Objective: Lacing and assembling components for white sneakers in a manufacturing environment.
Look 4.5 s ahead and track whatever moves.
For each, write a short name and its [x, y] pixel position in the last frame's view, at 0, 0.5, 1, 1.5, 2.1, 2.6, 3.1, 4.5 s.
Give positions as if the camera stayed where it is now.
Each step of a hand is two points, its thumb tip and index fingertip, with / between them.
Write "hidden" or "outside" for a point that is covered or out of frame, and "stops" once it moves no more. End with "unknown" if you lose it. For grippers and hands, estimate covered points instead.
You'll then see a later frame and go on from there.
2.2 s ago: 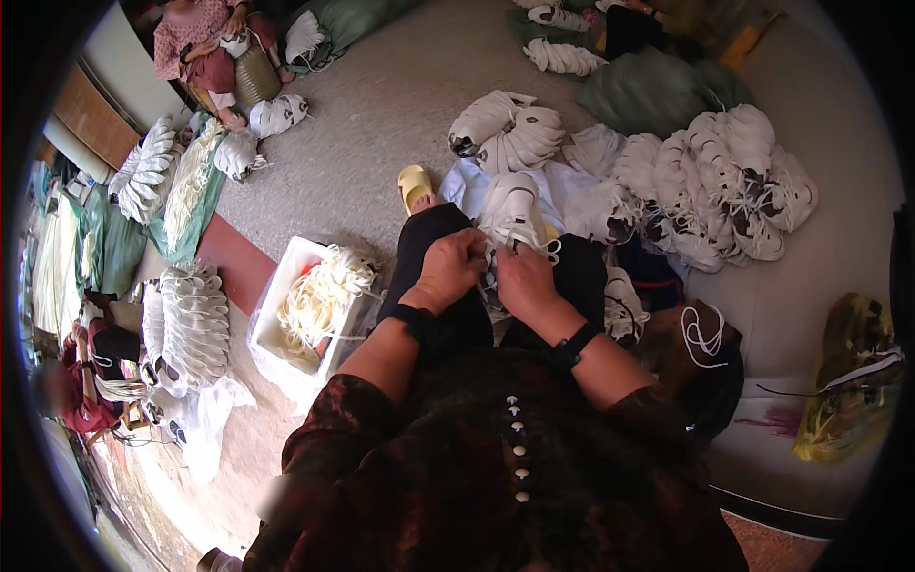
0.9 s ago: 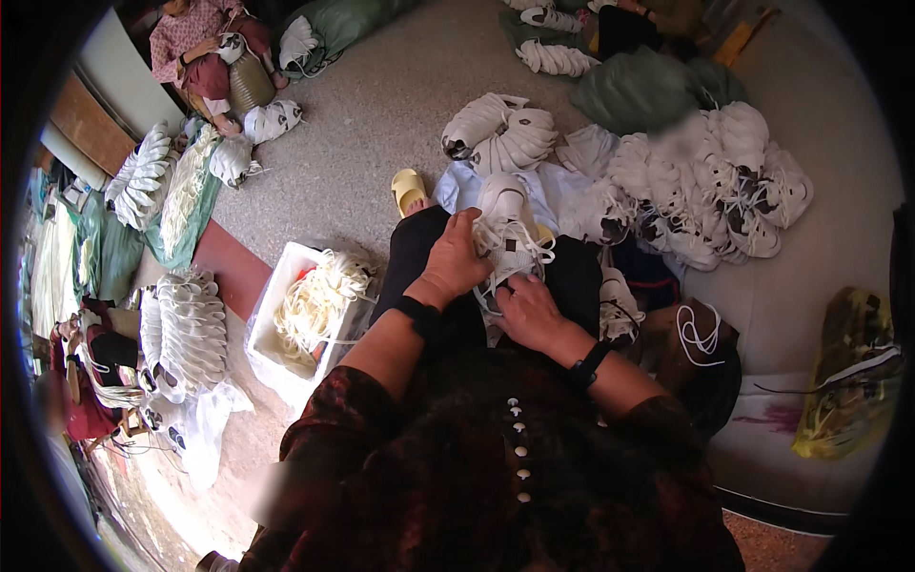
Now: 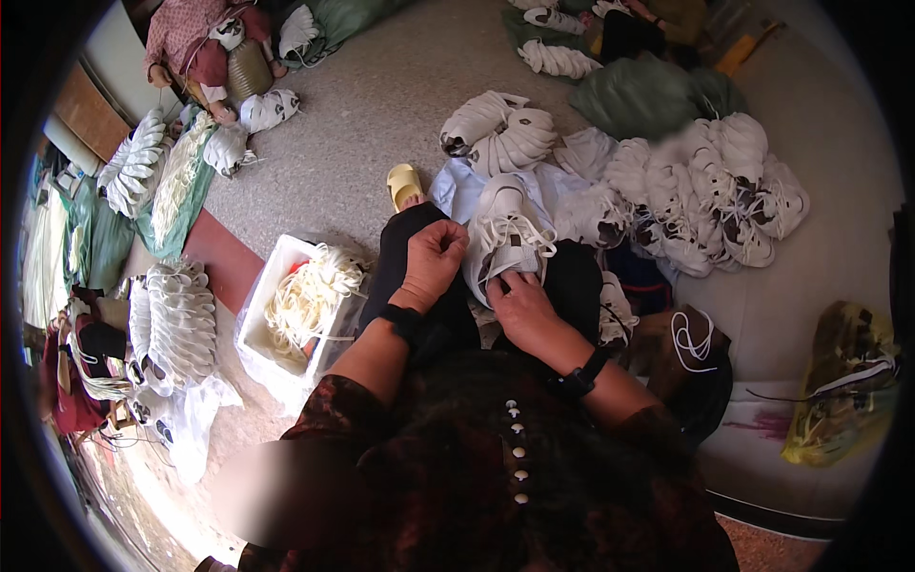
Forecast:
white laced sneaker upper: [508, 233] [593, 218] [614, 246] [602, 245] [516, 242] [523, 242] [524, 247] hidden
nested stack of white sneaker uppers: hidden [501, 238] [509, 237] [509, 246] [519, 230] [522, 235] [522, 238] [504, 239]
long white lace: [692, 339] [692, 339] [692, 339] [692, 339] [692, 339] [692, 339] [700, 277] [428, 190]
left hand: [462, 241]/[463, 239] [475, 255]/[477, 246] [494, 275]/[499, 253] [499, 278]/[511, 254] [437, 231]/[442, 222] [505, 251]/[510, 245] [500, 256]/[506, 234] [416, 217]/[430, 223]
right hand: [500, 306]/[498, 289] [609, 258]/[620, 235] [625, 282]/[637, 260] [597, 280]/[614, 257] [490, 285]/[491, 271] [635, 301]/[648, 288] [684, 275]/[685, 279] [524, 285]/[535, 288]

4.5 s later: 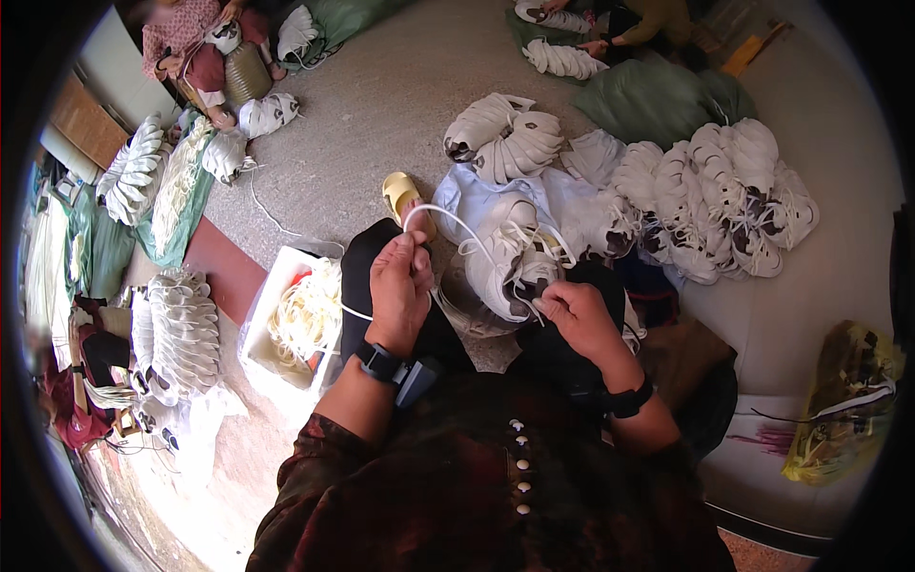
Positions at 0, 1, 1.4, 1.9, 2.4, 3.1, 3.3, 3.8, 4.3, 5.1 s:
nested stack of white sneaker uppers: [515, 260] [535, 256] [523, 271] [522, 270] [517, 247] [511, 253] stops
long white lace: [436, 214] [369, 305] [370, 303] [375, 303] [394, 300] [442, 294] [466, 293] [546, 262] stops
left hand: [423, 240]/[438, 246] [480, 255]/[488, 252] [517, 300]/[536, 283] [518, 299]/[535, 282] [469, 250]/[471, 236] [519, 281]/[519, 275] [527, 276]/[524, 277] [521, 273]/[516, 274] stops
right hand: [535, 310]/[546, 313] [533, 326]/[539, 291] [536, 359]/[534, 300] [530, 352]/[528, 294] [481, 286]/[497, 273] [562, 246]/[568, 262] [636, 319]/[639, 328] [604, 360]/[604, 354] [575, 363]/[572, 360] [607, 359]/[613, 344]

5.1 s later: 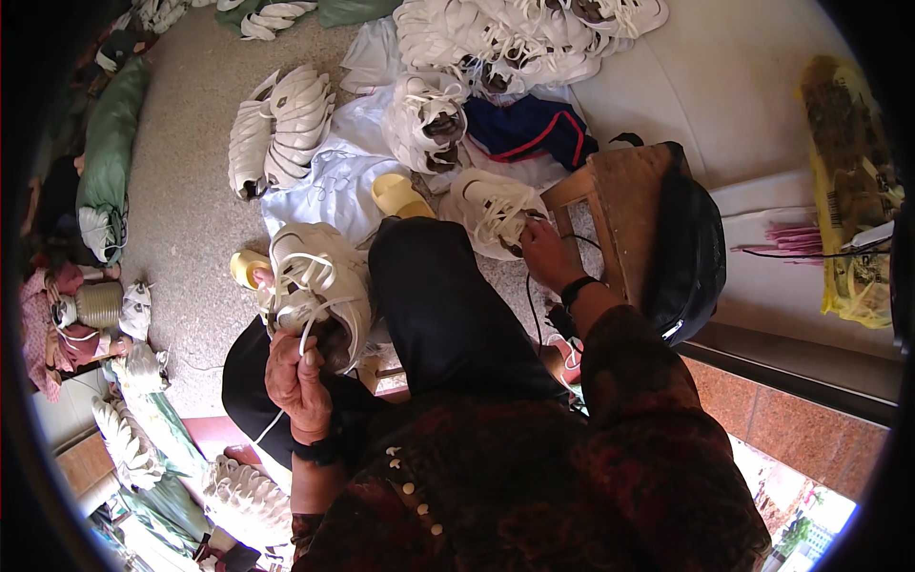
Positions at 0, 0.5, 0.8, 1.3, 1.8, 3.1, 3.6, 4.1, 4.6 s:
nested stack of white sneaker uppers: [319, 290] [319, 290] [319, 290] [319, 290] [319, 290] [285, 304] [300, 305] [301, 314] [309, 290]
long white lace: [305, 336] [304, 337] [305, 338] [306, 340] [311, 334] [266, 423] [267, 416] [267, 417] [243, 448]
small nested stack of white sneaker uppers: [495, 213] [484, 208] [484, 204] [487, 197] [486, 152] [211, 423] [222, 416] [222, 427] [223, 392]
left hand: [310, 350]/[312, 342] [310, 350]/[312, 345] [311, 348]/[314, 344] [310, 350]/[313, 348] [314, 337]/[311, 340] [314, 335]/[271, 296] [324, 326]/[306, 314] [320, 325]/[299, 314] [254, 375]/[241, 367]
right hand: [534, 247]/[529, 227] [516, 237]/[506, 226] [519, 243]/[511, 235] [520, 242]/[514, 233] [513, 206]/[515, 192] [348, 407]/[309, 339] [346, 398]/[308, 323] [369, 415]/[301, 352] [354, 377]/[353, 329]

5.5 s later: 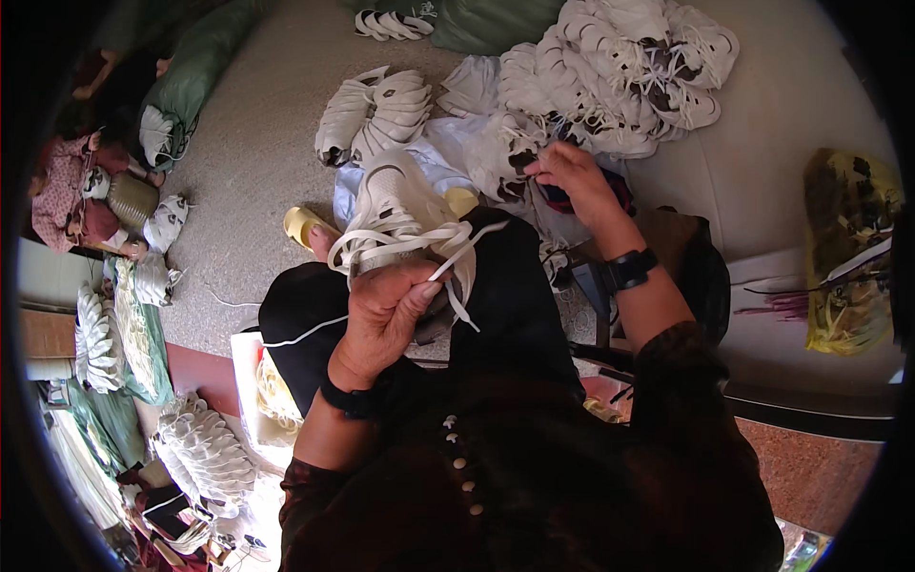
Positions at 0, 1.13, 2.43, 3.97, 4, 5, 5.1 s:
nested stack of white sneaker uppers: [397, 222] [406, 234] [403, 232] [387, 231] [387, 226] [405, 201] [387, 227]
long white lace: [436, 272] [397, 295] [400, 285] [289, 330] [290, 331] [254, 368] [253, 378]
white laced sneaker upper: [555, 265] [555, 265] [532, 233] [423, 275] [422, 269] [329, 329] [313, 335]
left hand: [434, 285]/[443, 279] [384, 316]/[378, 319] [390, 298]/[382, 312] [455, 270]/[460, 256] [448, 266]/[454, 250] [337, 310]/[342, 283] [412, 342]/[426, 301]
right hand: [540, 163]/[538, 183] [530, 297]/[528, 293] [544, 275]/[539, 271] [499, 304]/[474, 230] [496, 297]/[472, 224] [410, 354]/[405, 313] [407, 347]/[383, 316]

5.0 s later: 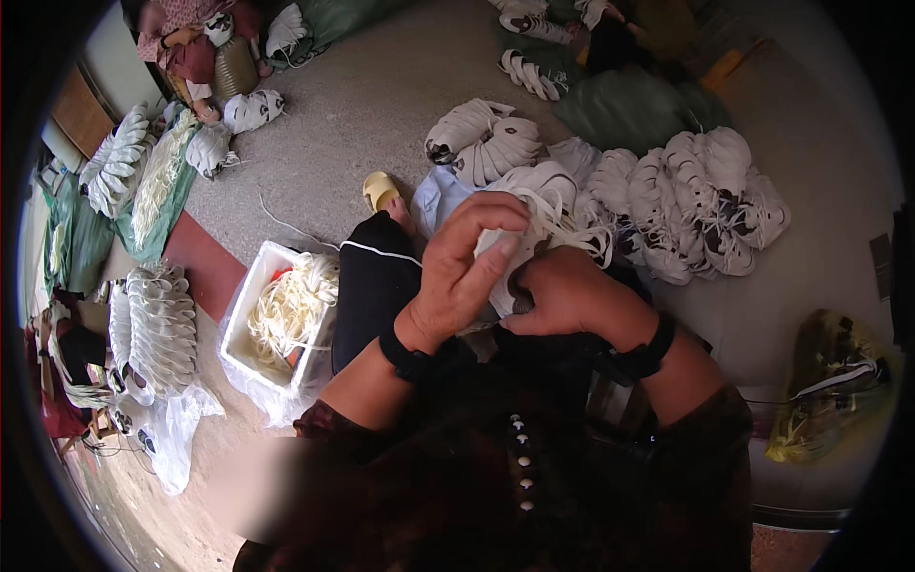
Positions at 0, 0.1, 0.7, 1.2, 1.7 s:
nested stack of white sneaker uppers: [536, 214] [519, 224] [523, 234] stops
long white lace: [383, 253] [399, 257] [604, 240] [586, 248] [568, 255]
white laced sneaker upper: [532, 250] [559, 233] hidden hidden hidden
left hand: [513, 248]/[527, 232] [590, 287]/[606, 267] [601, 251]/[616, 238] [579, 245]/[591, 189] [565, 201]/[562, 236]
right hand: [513, 320]/[517, 290] [532, 308]/[520, 277] [645, 250]/[640, 278] [615, 262]/[619, 272] [554, 330]/[598, 295]

